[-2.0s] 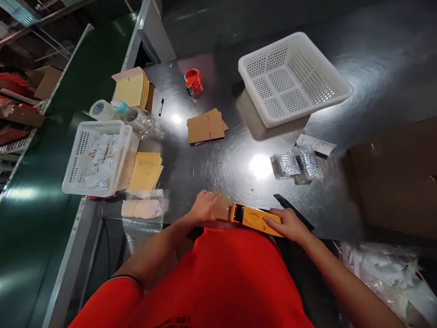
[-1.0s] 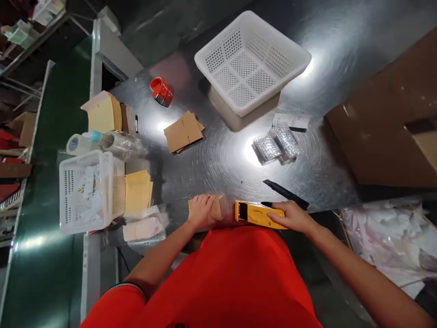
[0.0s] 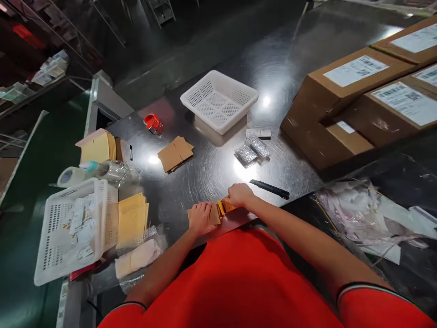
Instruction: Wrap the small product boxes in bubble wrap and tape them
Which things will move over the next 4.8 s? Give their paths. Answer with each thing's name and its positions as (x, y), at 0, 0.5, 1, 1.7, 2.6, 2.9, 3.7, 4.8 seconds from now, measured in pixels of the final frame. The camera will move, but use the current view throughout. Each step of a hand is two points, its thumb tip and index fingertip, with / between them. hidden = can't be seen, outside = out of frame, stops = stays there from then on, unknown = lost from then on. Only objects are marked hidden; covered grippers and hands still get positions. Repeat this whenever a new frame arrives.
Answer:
yellow tape dispenser: (229, 205) (247, 204) (256, 206) (237, 194) (200, 213) (204, 207) (208, 220) (200, 223)
small brown cardboard box: (206, 215) (205, 219) (206, 226) (201, 215) (201, 223) (204, 223) (200, 217) (193, 226)
left hand: (219, 223)/(213, 204) (205, 214)/(200, 198) (207, 238)/(208, 217) (202, 222)/(202, 217) (198, 221)/(188, 209) (209, 229)/(203, 211) (197, 221)/(191, 209) (185, 221)/(189, 222)
right hand: (224, 196)/(229, 195) (252, 200)/(260, 208) (264, 204)/(269, 217) (245, 194)/(250, 205) (205, 206)/(216, 213) (209, 199)/(214, 211) (209, 213)/(221, 217) (200, 217)/(217, 218)

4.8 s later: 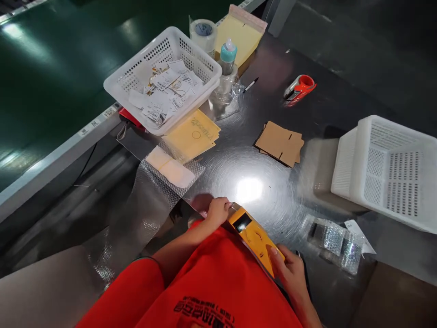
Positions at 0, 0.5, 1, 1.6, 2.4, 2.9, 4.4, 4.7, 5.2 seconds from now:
yellow tape dispenser: (254, 239) (259, 239) (267, 243) (261, 241) (251, 246) (252, 252) (299, 222) (270, 214) (307, 280)
small brown cardboard box: (231, 217) (232, 215) (234, 216) (232, 225) (247, 232) (250, 232) (290, 241) (292, 265) (300, 250)
left hand: (229, 203)/(231, 209) (226, 202)/(229, 206) (228, 209)/(229, 204) (233, 231)/(249, 207) (238, 243)/(256, 216) (241, 242)/(254, 224) (282, 253)/(293, 223) (286, 277)/(300, 243) (308, 228)/(290, 222)
right hand: (271, 247)/(277, 265) (270, 244)/(277, 263) (272, 244)/(274, 257) (268, 239)/(272, 257) (287, 269)/(292, 283) (304, 290)/(310, 304) (355, 267)/(343, 269) (308, 264)/(304, 259) (341, 315)/(337, 309)

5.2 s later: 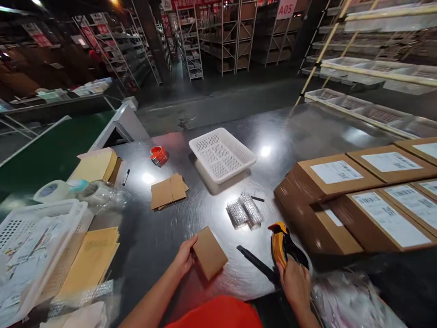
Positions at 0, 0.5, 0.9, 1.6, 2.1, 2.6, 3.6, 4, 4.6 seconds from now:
yellow tape dispenser: (283, 249) (289, 241) stops
small brown cardboard box: (209, 253) (220, 213) (217, 208) stops
small brown cardboard box: (168, 191) (168, 191) (171, 190) (181, 276) (174, 294) (183, 293) (182, 294) (186, 289) (181, 284)
left hand: (198, 232)/(199, 238) (184, 202)/(180, 202) (160, 199)/(154, 201) (156, 284)/(157, 271) (154, 275)/(163, 274) (164, 292)/(171, 275) (172, 323)/(175, 285) (175, 285)/(174, 274) (184, 307)/(185, 277)
right hand: (279, 259)/(281, 255) (214, 229)/(209, 215) (212, 219)/(210, 204) (193, 257)/(198, 253) (191, 301)/(187, 270) (191, 293)/(196, 251) (191, 286)/(197, 285) (190, 282)/(195, 258) (185, 274)/(187, 266)

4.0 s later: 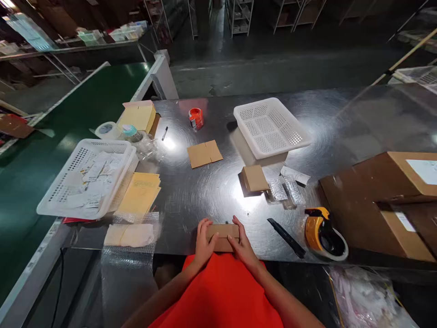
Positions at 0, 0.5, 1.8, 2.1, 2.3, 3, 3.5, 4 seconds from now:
yellow tape dispenser: (324, 234) (324, 234) (235, 239) (243, 238) (247, 235) (248, 234) (249, 230) (253, 232)
small brown cardboard box: (223, 238) (219, 233) (206, 233) (207, 235) (196, 235) (196, 232) (201, 232) (214, 228)
left hand: (215, 232)/(213, 224) (221, 249)/(223, 229) (221, 237)/(218, 219) (206, 227)/(207, 215) (191, 221)/(197, 219) (187, 224)/(191, 227) (187, 217)/(191, 218) (210, 219)/(211, 221)
right hand: (229, 234)/(232, 218) (225, 227)/(224, 222) (235, 232)/(240, 245) (237, 232)/(247, 245) (235, 231)/(248, 243) (230, 229)/(246, 241) stops

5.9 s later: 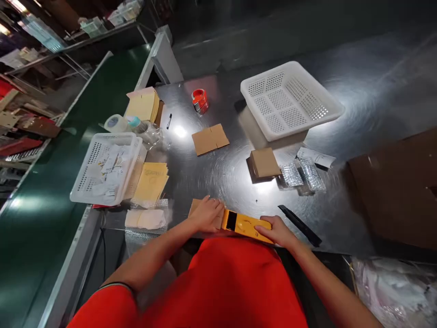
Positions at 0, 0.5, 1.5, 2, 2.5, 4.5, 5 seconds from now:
yellow tape dispenser: (247, 226) (240, 223) (264, 198) (352, 227) stops
small brown cardboard box: (207, 214) (205, 214) (217, 212) (223, 208) (210, 218) hidden (214, 219)
bubble-wrapped product box: (290, 175) (290, 175) (290, 175) (290, 175) (294, 172) (214, 213) (215, 216)
left hand: (219, 232)/(226, 206) (220, 229)/(223, 209) (231, 227)/(227, 198) (216, 219)/(204, 199) (196, 220)/(195, 209) unknown
right hand: (254, 225)/(264, 232) (248, 221)/(254, 226) (266, 214)/(269, 218) (338, 233)/(340, 233) (289, 173)/(298, 164) (209, 237)/(213, 222) (231, 211)/(228, 201)

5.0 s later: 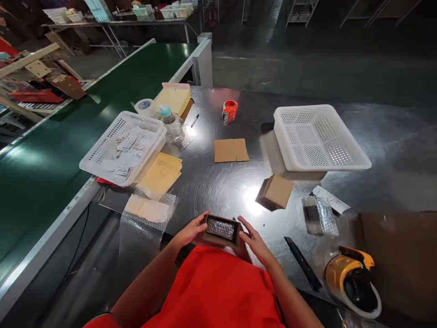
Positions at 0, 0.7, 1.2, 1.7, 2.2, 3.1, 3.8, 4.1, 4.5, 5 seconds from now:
yellow tape dispenser: (351, 282) (351, 282) (351, 282) (351, 282) (354, 279) (237, 238) (234, 237) (230, 236) (234, 236) (236, 236)
small brown cardboard box: (221, 231) (221, 228) (221, 227) (221, 227) (227, 232) (216, 228) (207, 225) (209, 226) (211, 228) (216, 229)
left hand: (209, 224)/(212, 212) (213, 223)/(214, 217) (216, 226)/(217, 220) (209, 236)/(217, 225) (212, 236)/(223, 228) (212, 240)/(219, 228) (209, 216)/(211, 223) (206, 218)/(206, 224) (201, 217)/(202, 220) (211, 219)/(215, 220)
right hand: (241, 229)/(238, 217) (232, 228)/(229, 221) (230, 225)/(230, 225) (229, 225)/(229, 218) (333, 277)/(340, 282) (251, 240)/(253, 250) (246, 237)/(251, 250) (242, 236)/(252, 251) (246, 235)/(258, 249) (248, 236)/(260, 252)

